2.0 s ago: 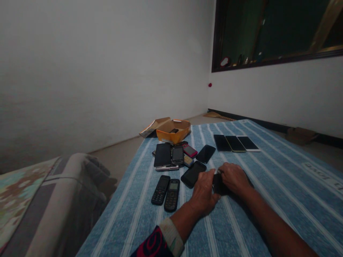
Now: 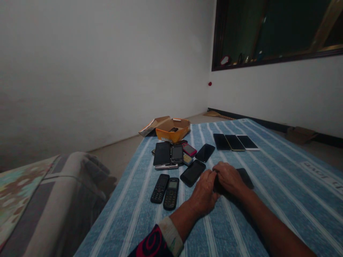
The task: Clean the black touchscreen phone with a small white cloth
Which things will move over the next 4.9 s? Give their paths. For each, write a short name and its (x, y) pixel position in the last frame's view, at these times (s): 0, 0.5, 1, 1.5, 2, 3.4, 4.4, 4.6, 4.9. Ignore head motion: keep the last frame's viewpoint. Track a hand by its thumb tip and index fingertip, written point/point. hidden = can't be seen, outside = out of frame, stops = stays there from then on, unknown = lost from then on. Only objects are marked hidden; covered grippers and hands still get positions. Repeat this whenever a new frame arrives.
small white cloth: (227, 169) (218, 170) (231, 167) (214, 172) (221, 172) (238, 168) (239, 165) (241, 166) (248, 168)
left hand: (217, 196)/(220, 175) (217, 196)/(221, 177) (217, 197)/(220, 178) (217, 197)/(219, 181) (218, 196)/(217, 183) (217, 196)/(216, 183) (217, 195)/(217, 183) stops
right hand: (217, 171)/(214, 174) (223, 169)/(216, 171) (235, 167)/(231, 169) (218, 172)/(214, 174) (226, 171)/(221, 173) (242, 167)/(238, 170) (242, 166)/(237, 166) (245, 168)/(239, 167) (249, 169)/(244, 169)

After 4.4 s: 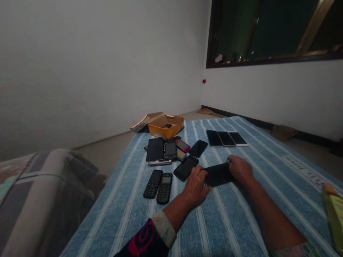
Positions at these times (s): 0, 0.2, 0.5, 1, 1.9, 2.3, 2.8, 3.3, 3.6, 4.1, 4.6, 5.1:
small white cloth: (229, 161) (231, 161) (238, 163) (240, 172) (236, 176) (215, 179) (229, 174) (205, 184) (210, 171) (210, 170) (213, 169) (217, 167)
left hand: (209, 189)/(209, 178) (210, 189)/(210, 178) (209, 188)/(211, 178) (210, 189)/(209, 178) (211, 188)/(209, 177) (209, 187)/(208, 169) (209, 190)/(208, 168) (203, 191)/(206, 166) (206, 194)/(205, 165) (206, 196)/(206, 165) (207, 196)/(207, 166) (210, 187)/(209, 171)
right hand: (232, 161)/(227, 161) (235, 163)/(230, 162) (238, 164)/(234, 164) (242, 171)/(240, 174) (240, 177)/(238, 181) (217, 184)/(216, 184) (231, 175)/(229, 176) (210, 184)/(206, 185) (215, 174)/(210, 173) (214, 174)/(208, 173) (219, 173)/(213, 173) (221, 173)/(216, 171)

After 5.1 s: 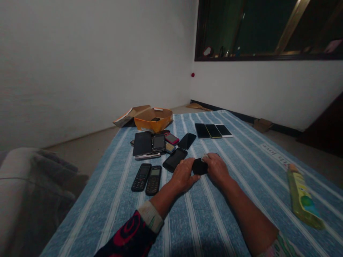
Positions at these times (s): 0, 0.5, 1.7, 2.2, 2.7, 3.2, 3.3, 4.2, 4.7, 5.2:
black touchscreen phone: (208, 164) (208, 162) (208, 162) (206, 164) (206, 164) (205, 163) (205, 163) (215, 164) (215, 166) (213, 166)
small white cloth: (204, 158) (197, 166) (192, 171) (200, 168) (208, 165) (215, 162) (212, 161) (220, 155) (218, 153) (215, 156)
left hand: (197, 177)/(197, 163) (196, 177)/(196, 161) (185, 176)/(194, 159) (188, 174)/(194, 159) (197, 175)/(196, 160) (200, 177)/(198, 165) (202, 178)/(198, 165) (202, 168)/(211, 159) (201, 165)/(214, 156) (203, 172)/(209, 156)
right hand: (207, 163)/(203, 162) (201, 172)/(199, 172) (196, 178)/(193, 180) (217, 169)/(214, 172) (217, 169)/(214, 171) (217, 164)/(213, 166) (217, 163)/(211, 163) (222, 158)/(215, 153) (221, 155)/(215, 151) (219, 158)/(210, 155)

